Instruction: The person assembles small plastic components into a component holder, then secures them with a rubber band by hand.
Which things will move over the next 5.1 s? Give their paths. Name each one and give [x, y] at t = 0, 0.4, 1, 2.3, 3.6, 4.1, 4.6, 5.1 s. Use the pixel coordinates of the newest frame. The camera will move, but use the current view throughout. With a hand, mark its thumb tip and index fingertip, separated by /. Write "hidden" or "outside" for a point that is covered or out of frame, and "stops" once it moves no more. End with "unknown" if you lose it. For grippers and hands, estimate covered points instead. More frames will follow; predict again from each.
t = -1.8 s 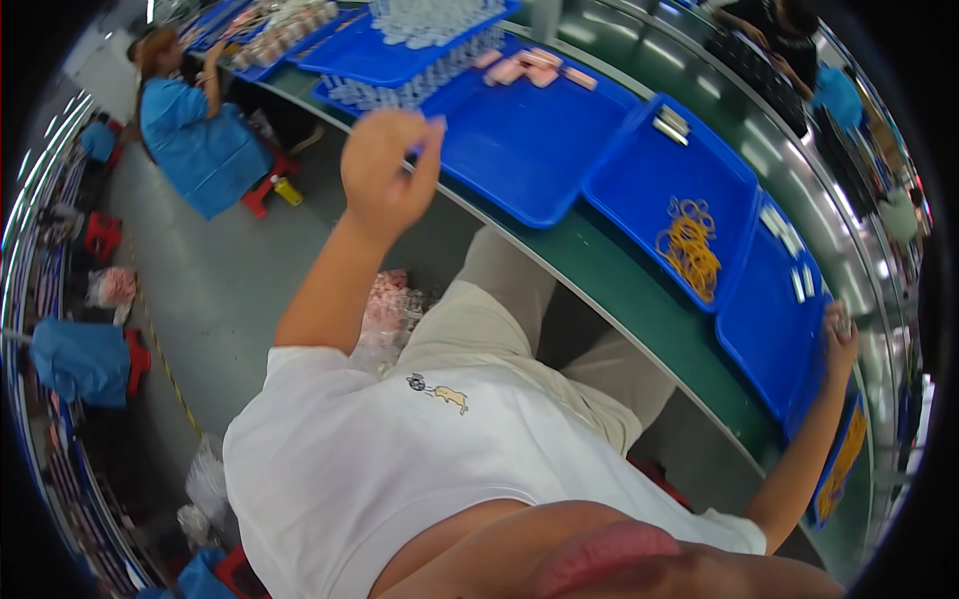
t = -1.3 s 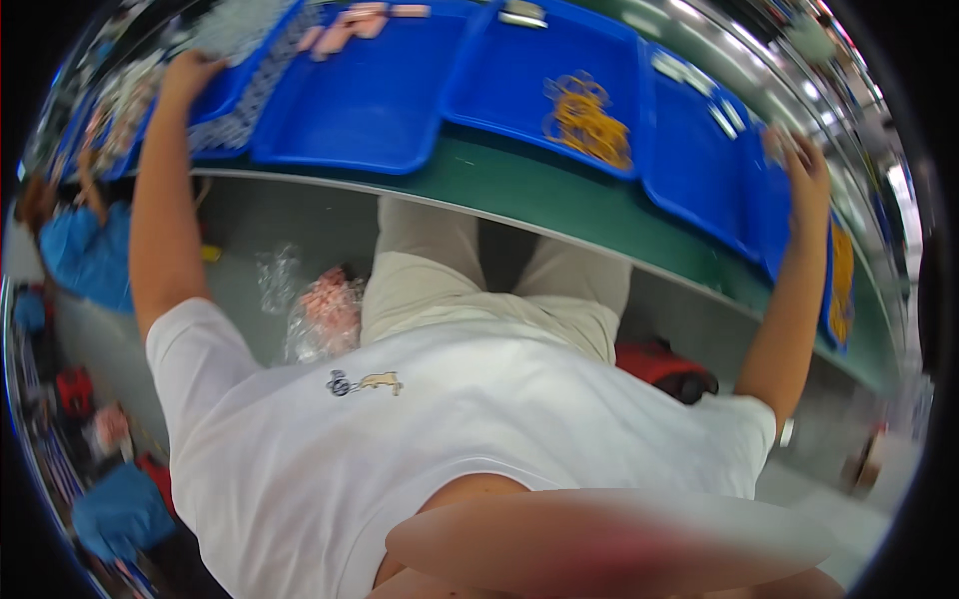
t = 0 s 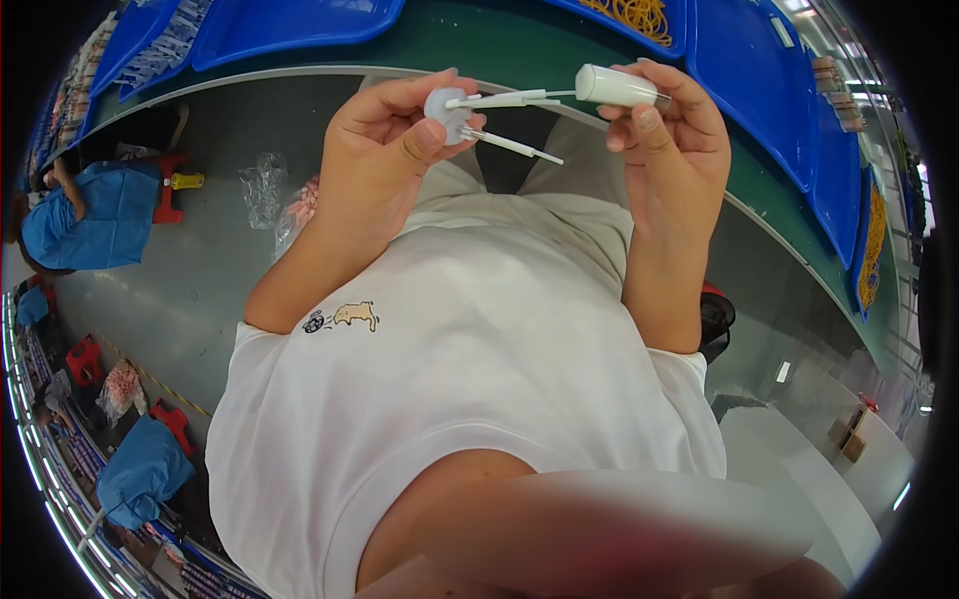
white three-pronged component holder: [482, 117] [480, 138] [483, 171] [514, 150] [507, 140] [513, 139] [393, 132] [358, 149]
white tube with clear sleeve: [619, 87] [603, 124] [584, 143] [549, 157] [525, 166] [536, 159] [415, 140] [379, 156]
left hand: [429, 122]/[441, 75] [438, 151]/[445, 98] [463, 196]/[463, 146] [476, 141]/[506, 120] [480, 152]/[508, 120] [471, 147]/[504, 116] [354, 149]/[375, 111] [327, 174]/[336, 134]
right hand: [643, 112]/[642, 70] [627, 139]/[626, 90] [600, 156]/[592, 119] [571, 179]/[583, 137] [545, 195]/[563, 160] [555, 183]/[570, 155] outside outside

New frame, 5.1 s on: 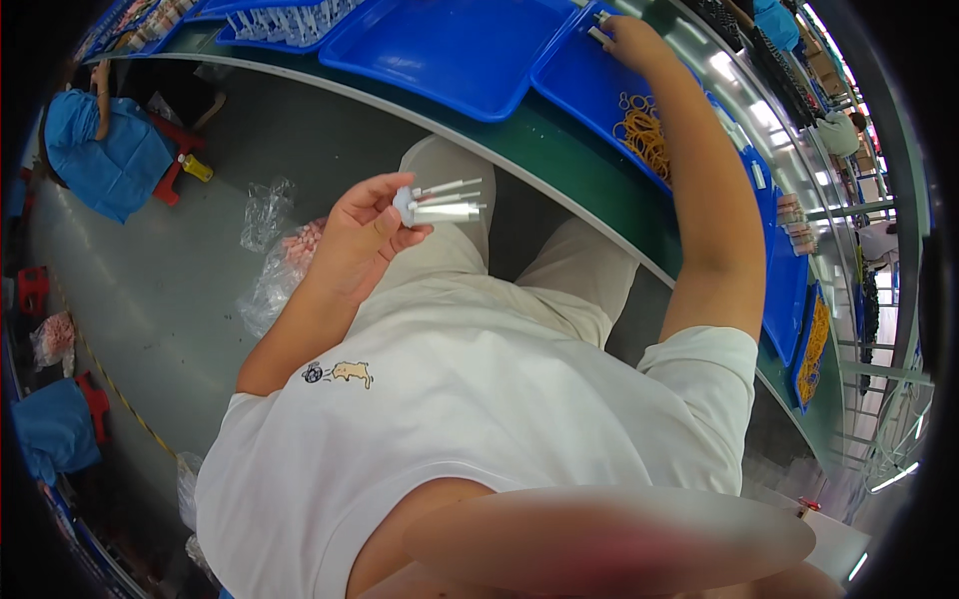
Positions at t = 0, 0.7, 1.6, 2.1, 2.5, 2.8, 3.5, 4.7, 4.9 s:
white three-pronged component holder: [426, 201] [508, 222] [512, 235] [512, 233] [515, 239] [513, 246] [514, 257] [402, 205] [376, 212]
white tube with clear sleeve: [445, 213] [524, 239] [528, 244] [530, 239] [524, 250] [528, 262] hidden hidden hidden
gray translucent tube: [601, 37] [587, 248] [567, 264] [567, 260] [564, 257] [562, 260] [543, 265] [419, 212] [392, 214]
left hand: [394, 210]/[409, 180] [485, 233]/[503, 187] [497, 259]/[514, 219] [500, 251]/[512, 216] [504, 260]/[515, 225] [492, 234]/[511, 217] [501, 256]/[518, 235] [380, 214]/[399, 189] [352, 215]/[367, 192]
right hand: [608, 42]/[603, 25] [589, 271]/[581, 227] [581, 272]/[573, 252] [583, 265]/[573, 249] [573, 268]/[573, 252] [565, 277]/[579, 250] [545, 283]/[559, 251] [536, 75]/[525, 46] outside

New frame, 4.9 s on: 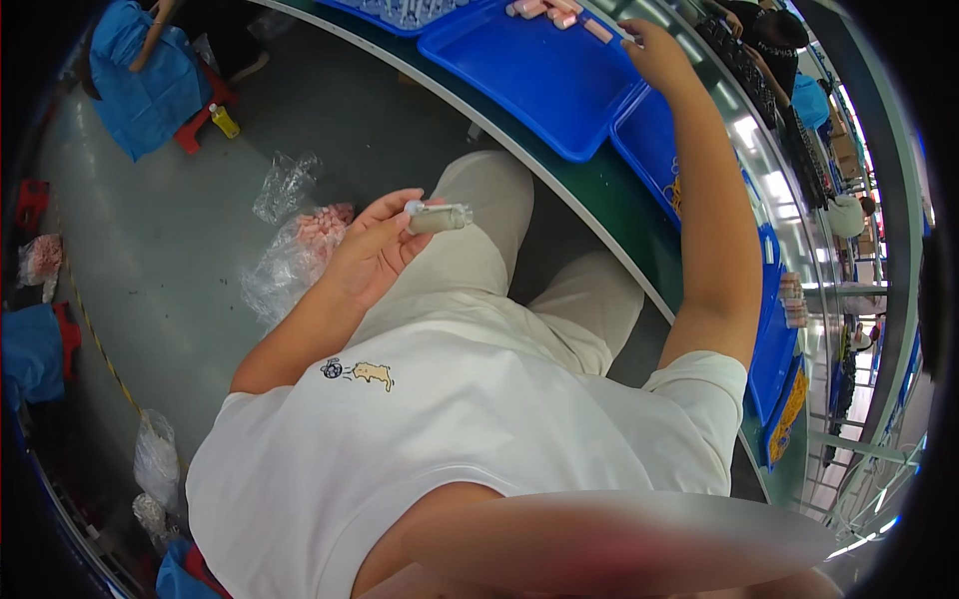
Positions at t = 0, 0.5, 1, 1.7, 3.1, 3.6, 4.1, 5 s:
white three-pronged component holder: [424, 214] [425, 225] [481, 220] [549, 257] [547, 297] [543, 259] [527, 271] [529, 278]
white tube with clear sleeve: hidden hidden [509, 218] [569, 258] [574, 282] [572, 258] [556, 268] [560, 282]
gray translucent tube: [441, 220] [444, 239] [498, 252] [560, 283] [561, 315] [557, 313] [553, 311] [556, 323]
pink translucent tube: [598, 30] [596, 42] [586, 247] [596, 277] [566, 300] [556, 283] [499, 295] [510, 309]
left hand: [401, 212]/[418, 193] [407, 218]/[421, 199] [463, 228]/[475, 190] [536, 280]/[566, 255] [533, 298]/[548, 284] [541, 265]/[552, 238] [515, 267]/[544, 243] [522, 281]/[545, 262]
right hand: [625, 39]/[620, 21] [594, 44]/[595, 22] [590, 261]/[593, 237] [594, 294]/[613, 270] [567, 318]/[582, 294] [567, 319]/[605, 273] [562, 356]/[604, 304] [595, 365]/[628, 314]

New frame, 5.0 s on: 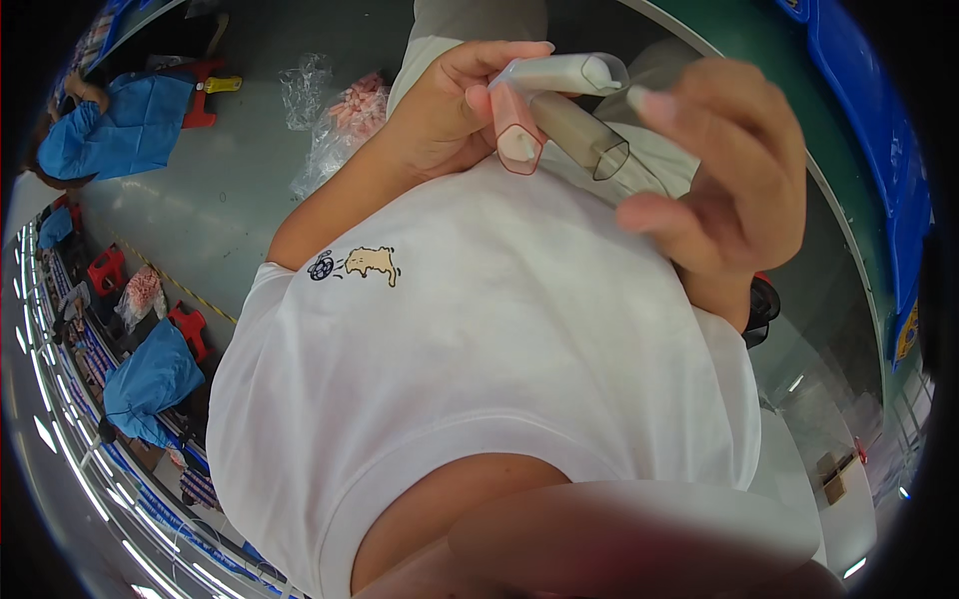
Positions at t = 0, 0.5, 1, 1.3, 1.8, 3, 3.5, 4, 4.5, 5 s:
white three-pronged component holder: [512, 81] [510, 81] [527, 87] [526, 88] [500, 70] [463, 29] [450, 38] [469, 46] [482, 26] [453, 38]
white tube with clear sleeve: [566, 73] [564, 73] [576, 90] [573, 90] [526, 59] [493, 8] [491, 14] [505, 25] [518, 2] [490, 26]
gray translucent tube: [580, 135] [576, 135] [595, 148] [579, 139] [537, 93] [487, 43] [499, 50] [507, 42] [516, 33] [567, 34]
pink translucent tube: [514, 129] [507, 131] [542, 136] [535, 130] [509, 77] [460, 28] [466, 36] [497, 49] [480, 21] [485, 52]
yellow rubber band: hidden hidden hidden hidden outside hidden outside [496, 45] [545, 66] [547, 46]
left hand: [503, 89]/[532, 52] [495, 92]/[528, 50] [503, 97]/[559, 59] [489, 103]/[555, 71] [470, 59]/[507, 47] [418, 22]/[472, 20] [412, 26]/[458, 12] [439, 22]/[484, 15] [427, 6]/[500, 8] [434, 44]/[446, 3]
right hand: [619, 210]/[656, 109] [583, 219]/[619, 124] [615, 121]/[622, 77] [610, 147]/[622, 56] unknown

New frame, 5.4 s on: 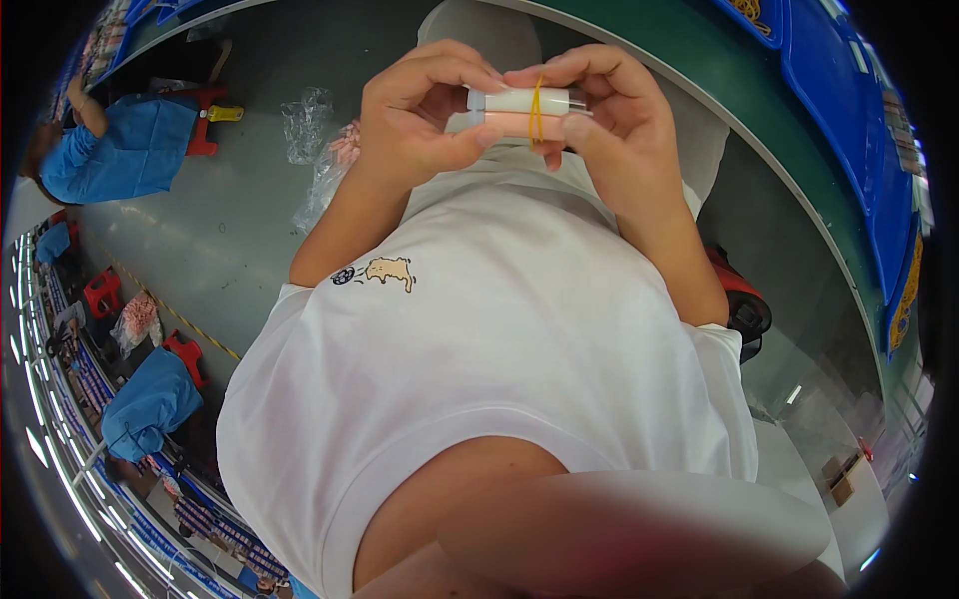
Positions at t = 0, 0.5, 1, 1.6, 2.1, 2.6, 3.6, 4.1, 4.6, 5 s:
white three-pronged component holder: [493, 111] [619, 56] [724, 59] [724, 67] hidden [881, 123] hidden hidden hidden hidden
white tube with clear sleeve: [532, 100] [669, 51] [731, 40] [730, 53] hidden [882, 120] hidden hidden hidden hidden
gray translucent tube: [616, 84] [681, 98] [749, 56] [741, 69] hidden hidden hidden hidden hidden hidden
pink translucent tube: [527, 126] [641, 80] [731, 64] [726, 76] hidden [876, 122] hidden hidden hidden hidden
yellow rubber band: [536, 112] [619, 59] [668, 58] [712, 61] hidden hidden hidden hidden hidden hidden
white three-pronged component holder: hidden hidden hidden hidden hidden hidden hidden hidden [544, 26] [539, 48]
white tube with clear sleeve: hidden hidden hidden hidden [845, 49] [845, 49] [845, 49] hidden [707, 79] [682, 91]
left hand: [495, 131]/[498, 83] [585, 50]/[626, 17] [720, 57]/[737, 11] [701, 80]/[722, 43] [545, 92]/[564, 82] [449, 71]/[464, 57] unknown
right hand: [571, 101]/[554, 59] [824, 140]/[786, 99] [734, 66]/[764, 22] [712, 83]/[743, 34] unknown

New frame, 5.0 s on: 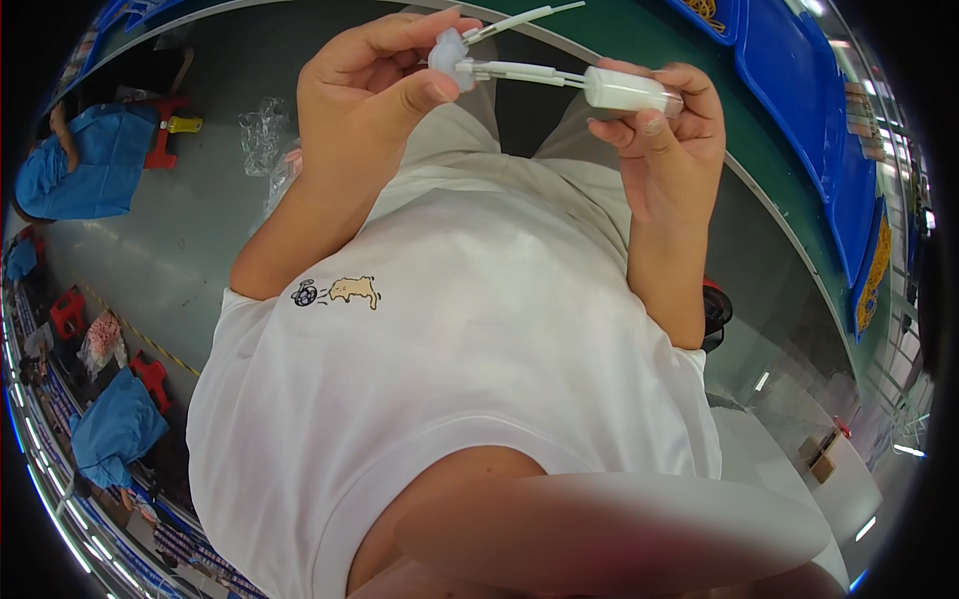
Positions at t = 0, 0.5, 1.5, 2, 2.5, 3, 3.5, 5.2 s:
white three-pronged component holder: [485, 54] [485, 62] [493, 66] [514, 81] [504, 77] [485, 82] [439, 79] [447, 74]
white tube with clear sleeve: [631, 91] [632, 96] [578, 110] [546, 105] [535, 101] [532, 92] [453, 92] [475, 102]
left hand: [441, 96]/[445, 16] [443, 106]/[451, 25] [393, 62]/[455, 72] [456, 23]/[509, 57] [461, 20]/[535, 70] [451, 67]/[478, 42] [405, 87]/[422, 54] [425, 94]/[426, 50]
right hand: [647, 111]/[651, 72] [655, 117]/[656, 75] [566, 139]/[584, 97] [536, 129]/[556, 96] [532, 123]/[552, 90] [525, 117]/[534, 69] outside [601, 110]/[607, 69]

